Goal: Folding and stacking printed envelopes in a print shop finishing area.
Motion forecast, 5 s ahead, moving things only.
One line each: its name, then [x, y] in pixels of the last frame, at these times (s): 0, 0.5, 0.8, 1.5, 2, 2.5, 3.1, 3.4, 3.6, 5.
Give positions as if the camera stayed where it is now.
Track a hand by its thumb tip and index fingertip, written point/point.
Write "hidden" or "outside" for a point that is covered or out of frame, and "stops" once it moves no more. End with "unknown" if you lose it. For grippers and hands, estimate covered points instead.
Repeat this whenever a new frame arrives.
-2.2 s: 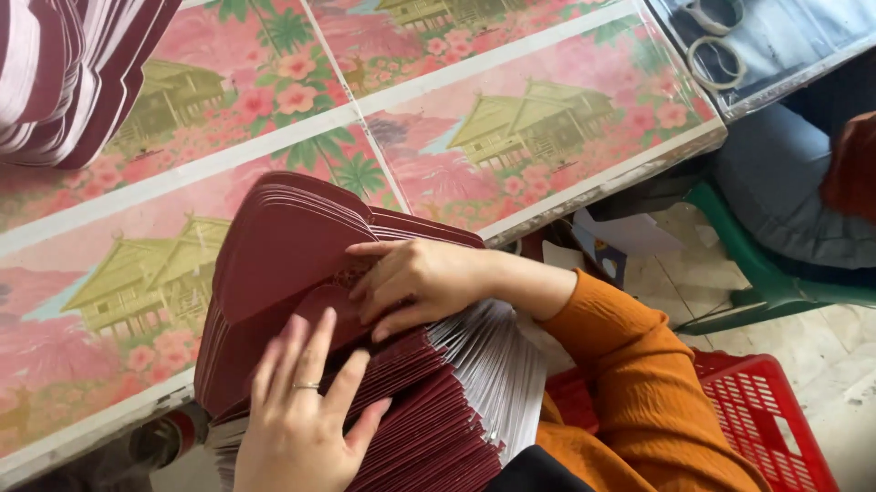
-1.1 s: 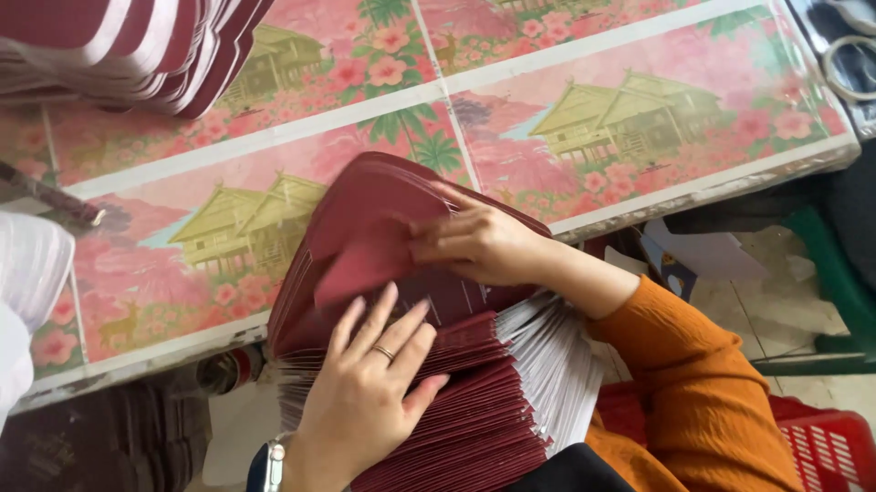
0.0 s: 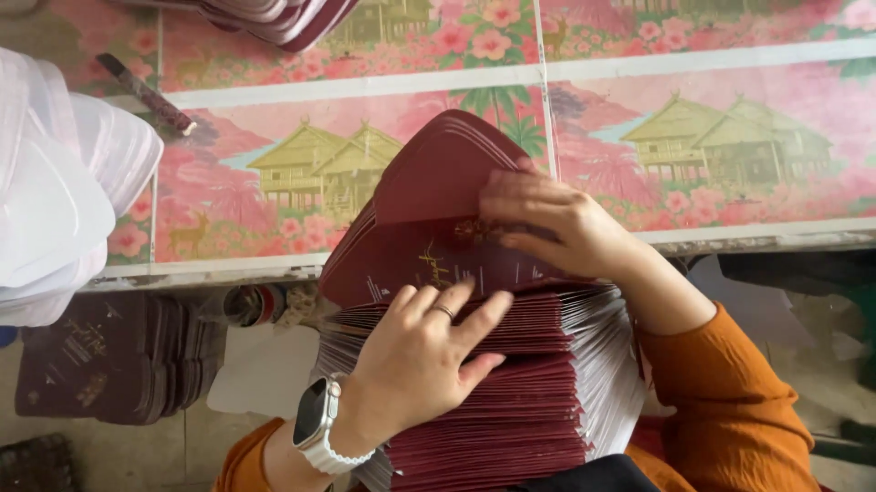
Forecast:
stack of folded maroon envelopes: [479, 342] [469, 343] [466, 340] [459, 342] [459, 345] [462, 344] [471, 337] [465, 342] [469, 346] [473, 346]
left hand: [501, 354]/[506, 293] [501, 356]/[502, 278] [501, 346]/[503, 281] [500, 355]/[478, 286] [501, 355]/[495, 269] [502, 351]/[481, 250] [453, 236]/[460, 226] [483, 296]/[474, 291] [488, 306]/[475, 308] [489, 313]/[481, 290]
right hand: [502, 241]/[481, 206] [500, 223]/[486, 181] [521, 221]/[490, 212] [506, 273]/[475, 259] [505, 216]/[480, 201] [491, 224]/[478, 194] [495, 227]/[481, 192] [511, 232]/[492, 222] [498, 239]/[477, 188] [500, 232]/[488, 217]

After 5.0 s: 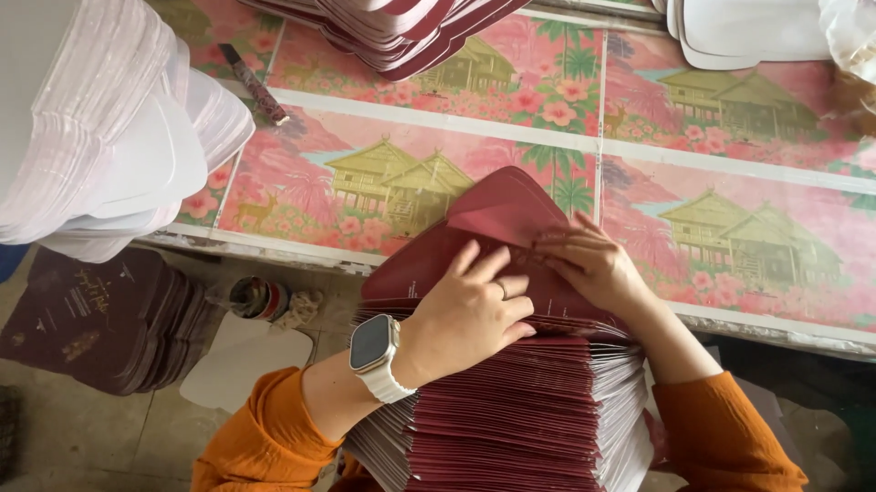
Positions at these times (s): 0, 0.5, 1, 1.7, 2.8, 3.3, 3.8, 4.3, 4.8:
stack of folded maroon envelopes: [504, 362] [503, 361] [503, 366] [504, 371] [508, 388] [509, 356] [519, 347] [510, 328] [526, 322]
left hand: [530, 331]/[524, 310] [528, 331]/[526, 305] [530, 333]/[534, 309] [526, 326]/[535, 293] [536, 307]/[510, 265] [527, 436]/[548, 320] [519, 460]/[532, 330] [526, 364]/[501, 247] [517, 312]/[480, 269]
right hand: [545, 265]/[538, 249] [548, 268]/[539, 253] [552, 266]/[552, 255] [558, 246]/[553, 240] [532, 303]/[525, 258] [528, 254]/[517, 224] [517, 263]/[521, 253] [678, 255]/[639, 165] [495, 291]/[526, 230]

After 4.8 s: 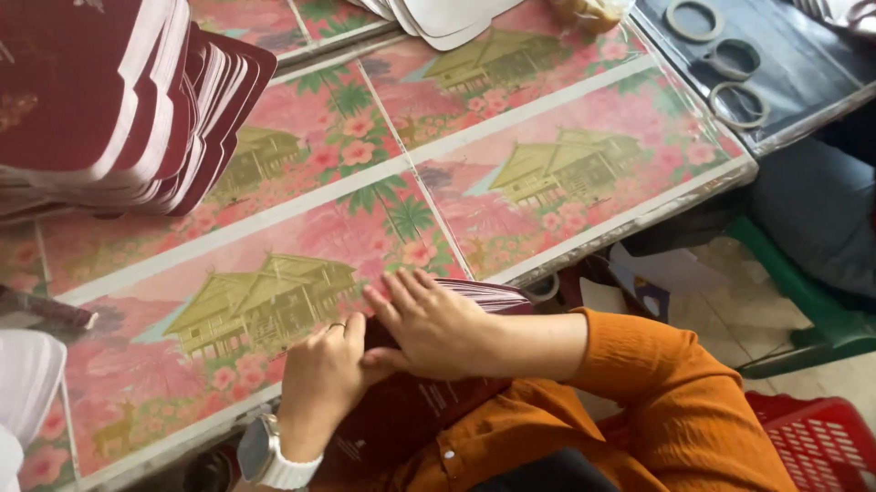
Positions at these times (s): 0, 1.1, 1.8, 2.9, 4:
stack of folded maroon envelopes: [418, 362] [366, 401] [389, 378] [399, 394] [283, 260]
left hand: [408, 357]/[356, 338] [299, 379]/[320, 355] [434, 421]/[361, 327] [370, 370]/[369, 376] [286, 269]/[220, 183]
right hand: [366, 361]/[366, 285] [405, 395]/[399, 333] [391, 381]/[384, 328] [416, 432]/[404, 347] [297, 271]/[271, 184]

